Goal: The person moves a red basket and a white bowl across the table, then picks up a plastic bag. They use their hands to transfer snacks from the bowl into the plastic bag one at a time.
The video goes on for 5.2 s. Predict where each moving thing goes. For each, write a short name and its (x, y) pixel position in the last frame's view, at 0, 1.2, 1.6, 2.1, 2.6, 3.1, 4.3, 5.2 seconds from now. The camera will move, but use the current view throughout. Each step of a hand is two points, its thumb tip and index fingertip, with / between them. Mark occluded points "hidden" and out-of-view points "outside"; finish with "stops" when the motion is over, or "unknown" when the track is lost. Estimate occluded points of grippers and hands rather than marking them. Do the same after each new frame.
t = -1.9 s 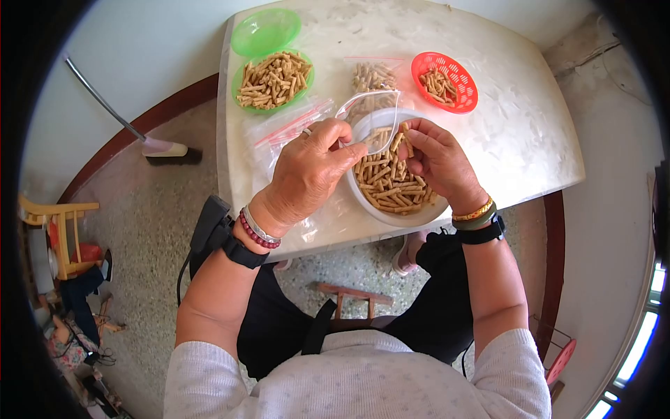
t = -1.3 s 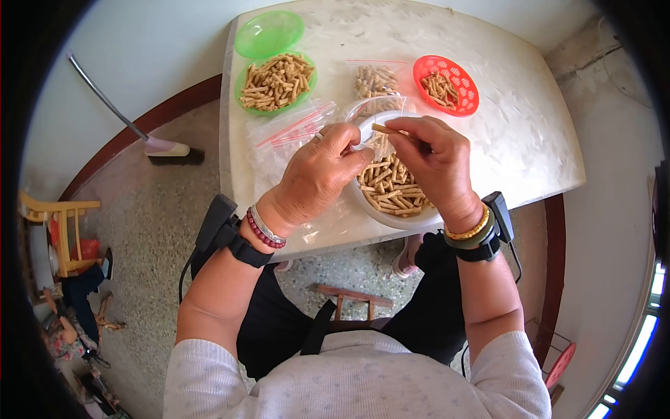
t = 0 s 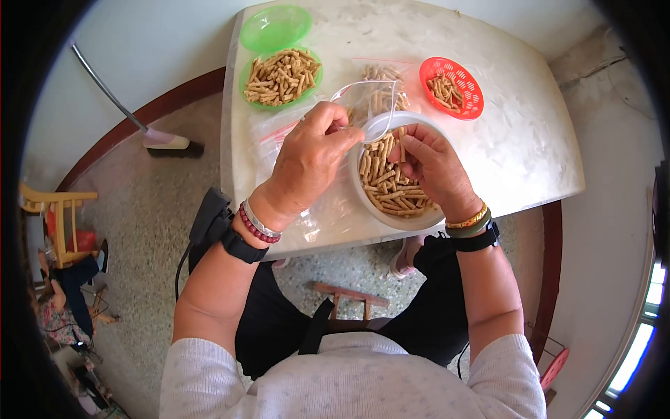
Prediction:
clear zip bag with white seal: (365, 109) (348, 100) (345, 101) (346, 102) (348, 102) (350, 103) (358, 107) hidden
tan snack stick: hidden hidden hidden hidden (392, 145) (400, 160) hidden hidden
left hand: (344, 142)/(360, 132) (335, 129)/(349, 120) (332, 132)/(345, 121) (331, 134)/(344, 123) unknown
right hand: (402, 138)/(394, 141) (375, 175)/(365, 166) (394, 155)/(391, 149) (376, 150)/(371, 145) (395, 145)/(381, 136) (403, 156)/(397, 152) (410, 134)/(410, 127) (403, 170)/(392, 165)

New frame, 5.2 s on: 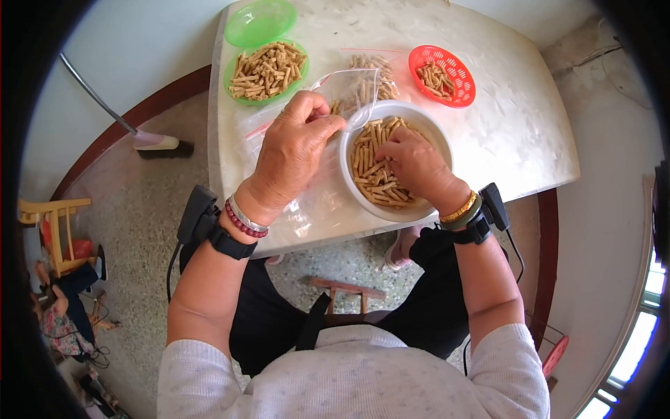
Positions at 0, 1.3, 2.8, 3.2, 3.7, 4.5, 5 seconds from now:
clear zip bag with white seal: hidden (355, 104) (353, 101) (347, 98) (324, 86) (368, 116) (360, 105)
tan snack stick: hidden (407, 130) (412, 116) (364, 89) hidden hidden hidden
right hand: (394, 160)/(382, 155) (415, 127)/(408, 121) (417, 117)/(414, 109) (373, 93)/(373, 79) (412, 93)/(409, 83) (390, 168)/(383, 164) (392, 164)/(394, 157)

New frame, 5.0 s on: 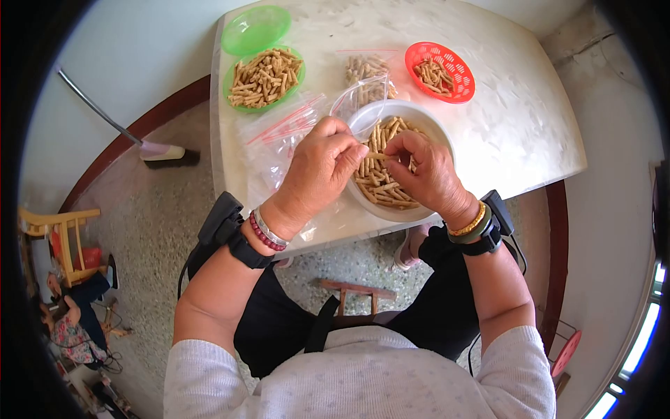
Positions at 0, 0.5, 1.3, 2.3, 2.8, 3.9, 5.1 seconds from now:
clear zip bag with white seal: (355, 107) (352, 97) (349, 98) (346, 101) (354, 104) (343, 98) (343, 101)
tan snack stick: hidden hidden hidden hidden hidden (364, 147) (387, 122)
left hand: (359, 150)/(357, 147) (361, 151)/(357, 144) (360, 148)/(355, 141) (347, 152)/(357, 144) (346, 156)/(361, 151) (352, 153)/(349, 145) (356, 150)/(349, 144)
right hand: (390, 164)/(392, 157) (395, 147)/(395, 143) (380, 153)/(384, 149) (399, 131)/(395, 126) (374, 176)/(375, 167) (381, 145)/(373, 148) (392, 130)/(393, 133)

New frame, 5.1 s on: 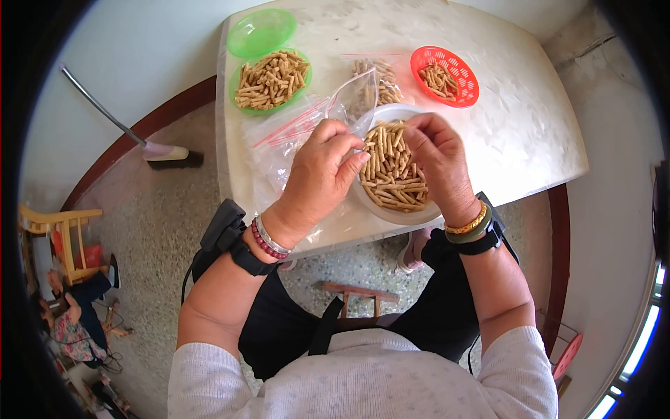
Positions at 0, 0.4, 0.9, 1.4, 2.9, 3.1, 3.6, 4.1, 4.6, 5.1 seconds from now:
clear zip bag with white seal: (352, 105) (364, 114) (354, 107) (352, 105) (351, 98) (349, 97) (343, 103) stops
tan snack stick: (395, 126) (369, 128) hidden hidden hidden hidden hidden hidden hidden hidden
short tan snack stick: hidden hidden hidden hidden (360, 132) (371, 126) (458, 77) hidden hidden hidden
left hand: (364, 153)/(357, 147) (370, 169)/(370, 153) (357, 158)/(365, 142) (362, 158)/(363, 147) (352, 142)/(356, 140) (351, 142)/(354, 144) (348, 142)/(350, 141) (349, 150)/(354, 145) stops
right hand: (399, 134)/(400, 137) (387, 132)/(395, 117) (398, 186)/(398, 180) (384, 174)/(392, 167) (360, 141)/(357, 133) (368, 137)/(367, 132) (462, 79)/(455, 82) (460, 126)/(455, 126) (453, 150)/(448, 149) (443, 152)/(441, 152)

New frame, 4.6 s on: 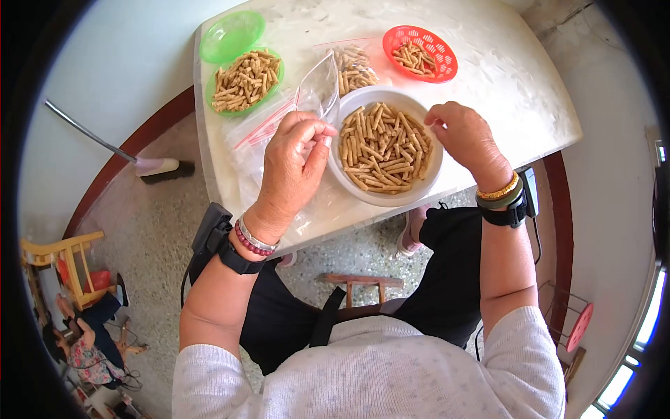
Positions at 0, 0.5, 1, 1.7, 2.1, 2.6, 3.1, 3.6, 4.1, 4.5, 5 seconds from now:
clear zip bag with white seal: (317, 92) (312, 93) (314, 94) (315, 93) (310, 89) (310, 89) (319, 98) (298, 88) (318, 94) (311, 92) (322, 95)
tan snack stick: hidden hidden (375, 134) (347, 129) (346, 130) (346, 131) (360, 105) hidden hidden hidden hidden
left hand: (323, 140)/(331, 131) (319, 137)/(326, 131) (323, 138)/(329, 133) (333, 146)/(325, 141) (334, 141)/(326, 131) (329, 140)/(324, 136) (329, 152)/(329, 139) (317, 143)/(319, 122) (326, 150)/(331, 129) (320, 146)/(325, 126) (328, 148)/(334, 131)
right hand: (433, 125)/(429, 125) (424, 129)/(423, 129) (380, 119)/(372, 123) (363, 125)/(350, 116) (362, 125)/(357, 122) (357, 133)/(354, 122) (373, 111)/(374, 102) (388, 92)/(386, 86) (355, 126)/(368, 118) (363, 148)/(361, 138) (390, 140)/(382, 131)

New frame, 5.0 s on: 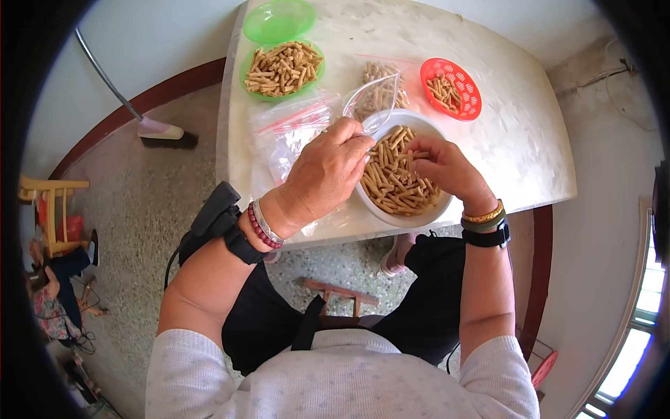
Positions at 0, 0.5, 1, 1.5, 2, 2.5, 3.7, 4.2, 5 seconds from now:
tan snack stick: hidden hidden hidden hidden (385, 155) (396, 123) hidden hidden hidden
left hand: (361, 157)/(372, 143) (364, 158)/(374, 145) (372, 153)/(365, 152) (363, 142)/(355, 143) (368, 149)/(361, 147) (362, 164)/(374, 156) (355, 158)/(377, 138) (372, 160)/(369, 153) (373, 149)/(369, 146)
right hand: (414, 164)/(407, 154) (405, 164)/(394, 139) (375, 176)/(370, 138) (382, 175)/(382, 185) (393, 163)/(399, 165) (414, 132)/(419, 123) (389, 151)/(395, 145) (382, 166)/(386, 157) (395, 164)/(400, 148)

